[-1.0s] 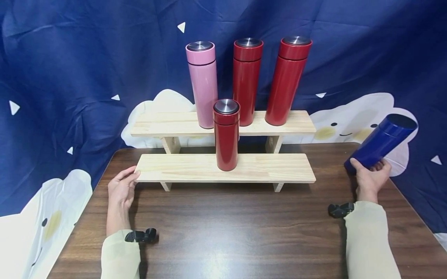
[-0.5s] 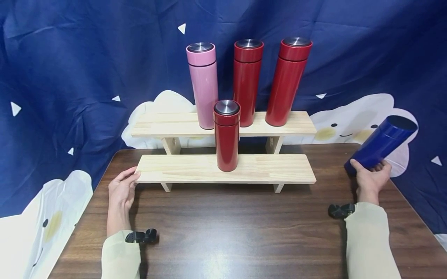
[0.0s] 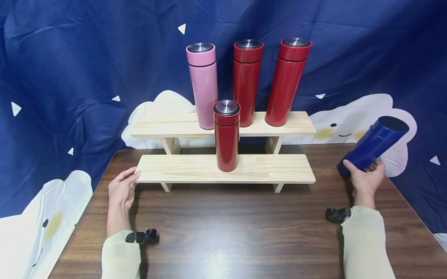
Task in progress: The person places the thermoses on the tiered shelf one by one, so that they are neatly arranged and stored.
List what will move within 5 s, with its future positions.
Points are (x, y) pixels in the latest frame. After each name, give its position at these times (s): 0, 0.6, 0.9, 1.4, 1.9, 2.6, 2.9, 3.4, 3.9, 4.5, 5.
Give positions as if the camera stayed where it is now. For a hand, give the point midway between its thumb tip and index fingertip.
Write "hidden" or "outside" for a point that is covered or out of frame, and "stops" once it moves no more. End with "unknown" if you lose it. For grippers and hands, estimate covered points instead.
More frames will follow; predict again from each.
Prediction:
blue thermos: (374, 146) (376, 140) (380, 138) (380, 133) (375, 128) (359, 126) (351, 124) (336, 124) (318, 123) (301, 125) (286, 128)
right hand: (363, 159) (360, 154) (359, 152) (355, 149) (350, 145) (336, 142) (330, 141) (317, 142) (302, 142) (289, 143) (279, 146)

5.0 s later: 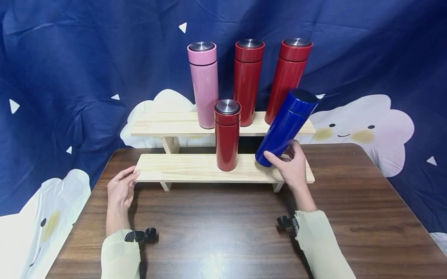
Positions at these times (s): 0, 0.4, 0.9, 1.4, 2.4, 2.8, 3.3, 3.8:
blue thermos: (286, 128) (277, 129) (270, 132) (268, 133) (267, 134) stops
right hand: (279, 145) (273, 146) (269, 148) stops

